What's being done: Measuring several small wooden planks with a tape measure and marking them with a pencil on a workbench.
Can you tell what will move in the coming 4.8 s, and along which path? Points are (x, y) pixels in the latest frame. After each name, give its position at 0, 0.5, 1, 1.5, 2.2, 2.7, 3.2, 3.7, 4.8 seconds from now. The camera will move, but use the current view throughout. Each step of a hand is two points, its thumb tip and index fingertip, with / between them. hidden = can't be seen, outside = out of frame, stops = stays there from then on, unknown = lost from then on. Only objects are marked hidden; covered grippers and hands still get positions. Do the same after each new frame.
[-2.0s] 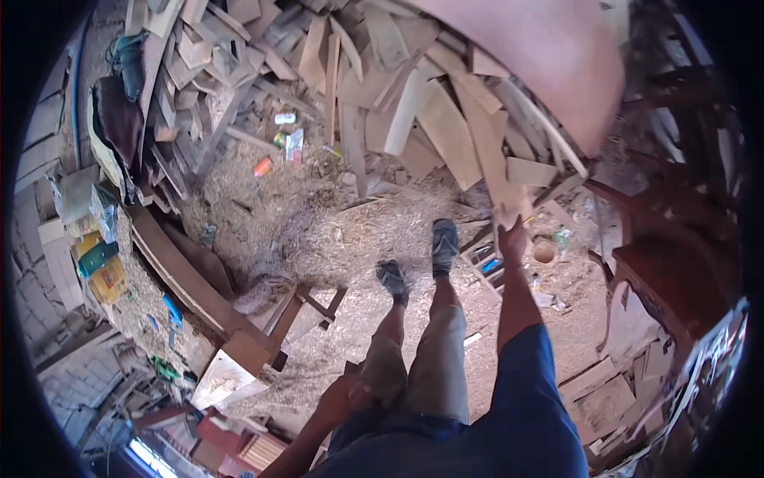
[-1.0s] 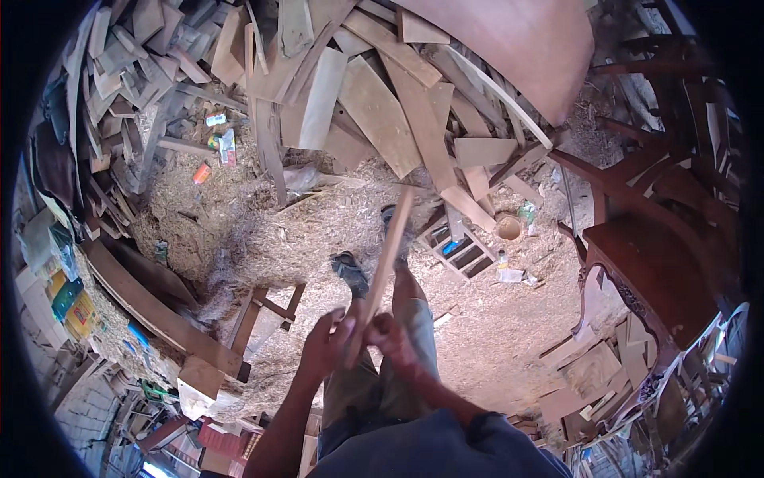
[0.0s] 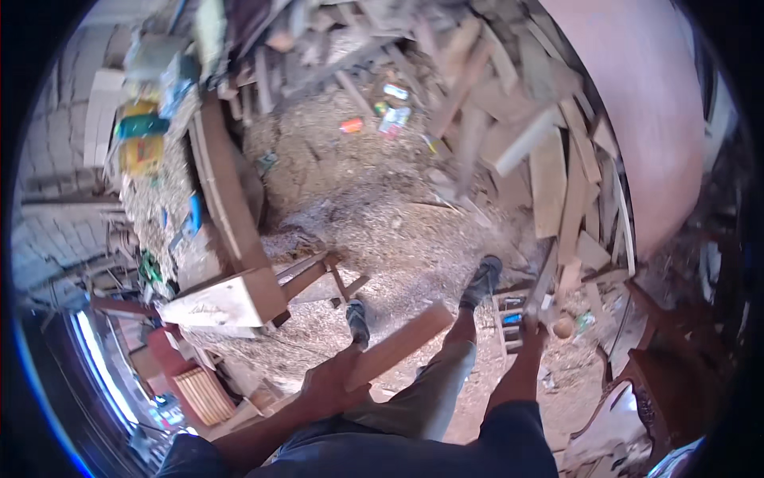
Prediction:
reddish wooden plank with dark wavy line: (376, 362) (191, 362) (183, 335) (187, 324) stops
reddish wooden plank: (543, 281) (485, 401) hidden hidden (322, 390) (209, 361) (187, 316) stops
left hand: (362, 389)/(344, 356) (217, 374)/(200, 349) (199, 331)/(187, 324) (201, 320)/(190, 315) (200, 320)/(190, 312) (202, 314)/(194, 308) stops
right hand: (509, 306)/(513, 306) (491, 386)/(507, 383) (441, 386)/(448, 378) (405, 389)/(411, 386) (350, 408)/(360, 415) (249, 385)/(263, 387) (220, 347)/(225, 338) stops

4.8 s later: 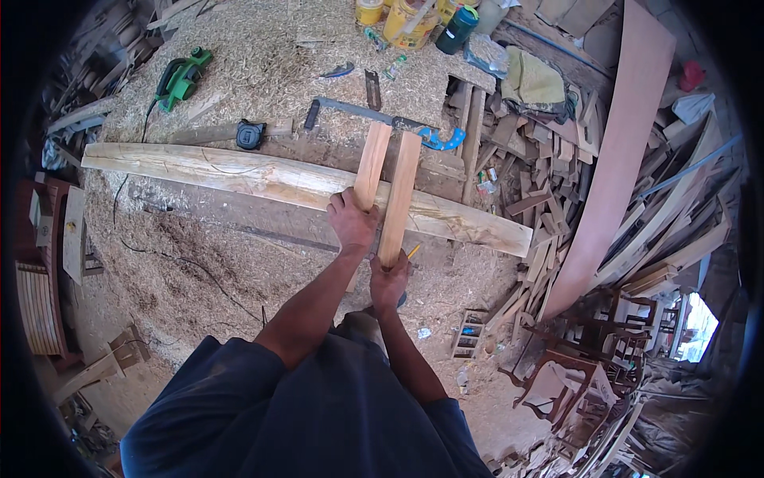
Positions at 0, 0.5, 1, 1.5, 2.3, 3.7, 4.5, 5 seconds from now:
left hand: (372, 208)/(352, 192) (372, 208)/(351, 191) (374, 209)/(352, 188) (372, 211)/(349, 186) (362, 224)/(349, 190) (527, 330)/(530, 320) (520, 335)/(517, 328) (521, 296)/(514, 288)
right hand: (372, 258)/(399, 248) (373, 258)/(402, 247) (376, 258)/(402, 248) (376, 253)/(401, 246) (428, 377)/(427, 377) (480, 353)/(475, 351) (535, 285)/(533, 287) (544, 268)/(542, 268)

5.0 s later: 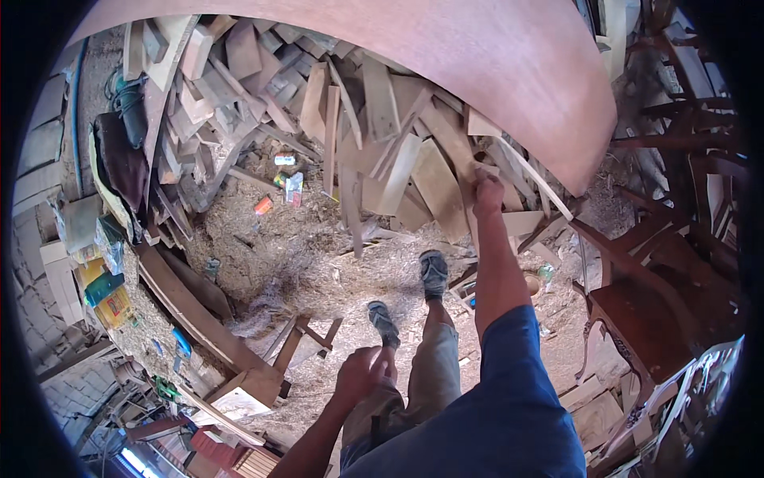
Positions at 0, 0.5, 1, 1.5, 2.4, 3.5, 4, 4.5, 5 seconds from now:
narrow pale wooden plank: (451, 141) (438, 151) (395, 289) (353, 344) (371, 390) (376, 400) (352, 420) (246, 450) (224, 413)
yellowish wooden plank: (345, 102) (345, 102) (345, 102) (345, 102) (345, 102) (354, 109) (381, 135) hidden hidden
yellow pencil: hidden (472, 178) (456, 245) (438, 303) hidden (380, 111) hidden hidden hidden
left hand: (388, 364)/(381, 347) (402, 346)/(393, 326) (398, 298)/(373, 277) (360, 351)/(343, 337) (391, 387)/(386, 389) (392, 388)/(389, 391) (369, 420)/(367, 412) (271, 451)/(249, 437) (236, 407)/(221, 404)
right hand: (485, 166)/(483, 168) (437, 187)/(452, 185) (388, 361)/(393, 358) (411, 324)/(416, 316) (397, 252)/(396, 252) (363, 148)/(370, 120) (404, 167)/(408, 167) (492, 318)/(502, 315) (444, 403)/(463, 400)

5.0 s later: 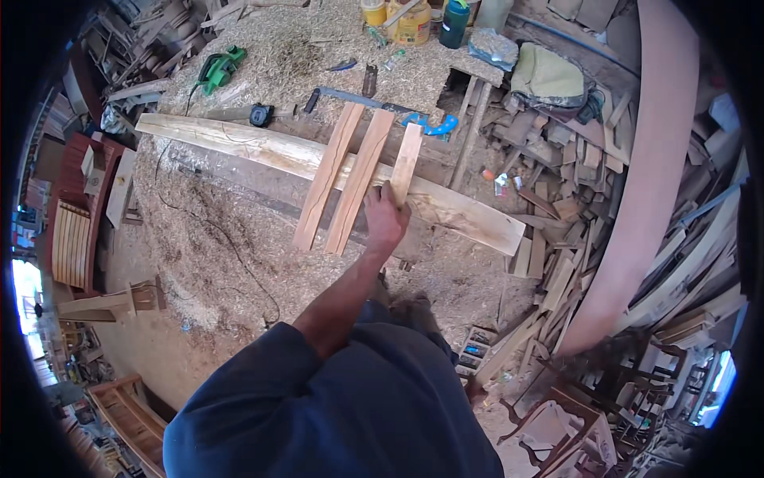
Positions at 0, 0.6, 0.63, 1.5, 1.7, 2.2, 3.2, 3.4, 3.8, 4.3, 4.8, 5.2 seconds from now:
yellowish wooden plank: hidden hidden hidden (468, 219) (442, 196) (436, 190) (437, 193) (438, 194) (437, 193) (436, 191) (437, 192) (430, 188)
left hand: (405, 205)/(391, 183) (396, 198)/(381, 178) (395, 198)/(380, 178) (338, 184)/(314, 165) (343, 185)/(321, 170) (341, 183)/(324, 169) (372, 196)/(356, 168) (370, 196)/(357, 168) (365, 192)/(356, 167) (396, 202)/(386, 174) (393, 201)/(388, 179) (389, 201)/(388, 181)
right hand: (471, 374)/(472, 385) (480, 378)/(481, 388) (479, 377)/(480, 388) (432, 271)/(447, 277) (411, 250)/(429, 254) (410, 248)/(429, 251) (408, 250)/(427, 252) (409, 250)/(428, 253) (409, 251)/(429, 254) (405, 251)/(430, 250) (406, 251)/(430, 249) (396, 246)/(418, 243)

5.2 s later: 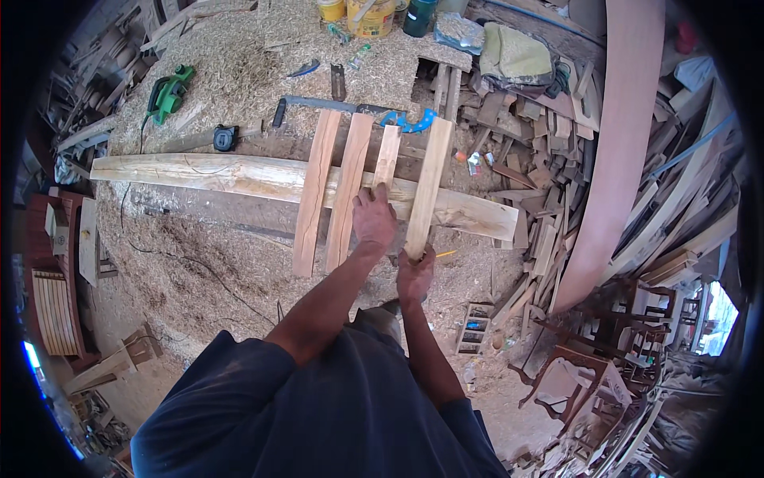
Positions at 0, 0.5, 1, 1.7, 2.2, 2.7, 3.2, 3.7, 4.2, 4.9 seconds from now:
yellowish wooden plank: (427, 189) (410, 185) (409, 184) (406, 184) (406, 186) (407, 186) (402, 195) stops
yellow pencil: (444, 255) (430, 246) (428, 246) (427, 246) (424, 246) (425, 247) (441, 269) hidden hidden (384, 214)
left hand: (387, 208)/(383, 188) (389, 208)/(384, 188) (389, 208)/(383, 188) (388, 208)/(382, 189) (387, 208)/(381, 187) (387, 209)/(382, 187) (389, 231)/(385, 202) (328, 281)/(326, 256) (317, 258)/(309, 240) (306, 178)/(285, 149)
right hand: (401, 251)/(421, 244) (389, 246)/(411, 237) (386, 246)/(410, 235) (384, 249)/(408, 235) (381, 249)/(406, 234) (384, 250)/(410, 236) (407, 263)/(427, 254) (430, 326)/(430, 327) (440, 313)/(438, 309) (354, 228)/(367, 217)

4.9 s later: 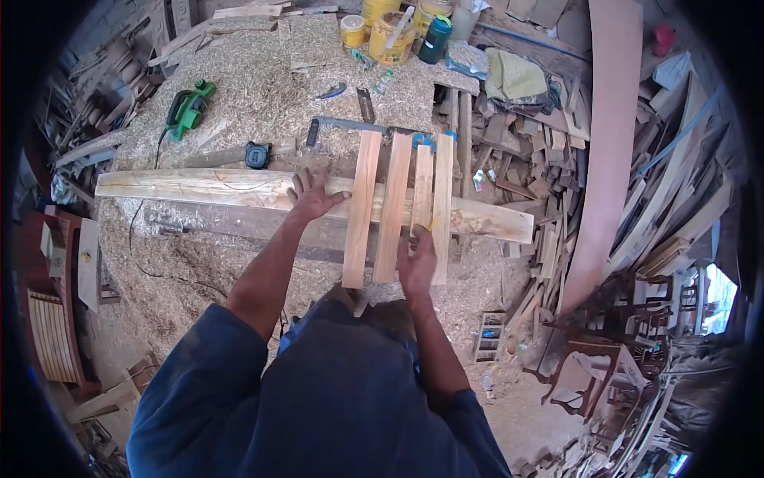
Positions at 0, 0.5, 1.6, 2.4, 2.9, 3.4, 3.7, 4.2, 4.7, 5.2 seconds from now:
yellow pencil: (432, 225) (421, 197) (427, 202) (444, 208) (468, 217) (469, 215) (467, 213) (446, 202) (445, 202) (386, 191)
left hand: (349, 195)/(324, 167) (351, 207)/(328, 173) (352, 210)/(329, 175) unknown
right hand: (405, 239)/(416, 228) (382, 215)/(408, 196) (391, 211)/(416, 198) (412, 218)/(434, 206) (435, 219)/(458, 211) (436, 219)/(459, 209) (435, 219)/(457, 210) (411, 213)/(435, 199) (412, 214)/(435, 200) (350, 212)/(376, 188)

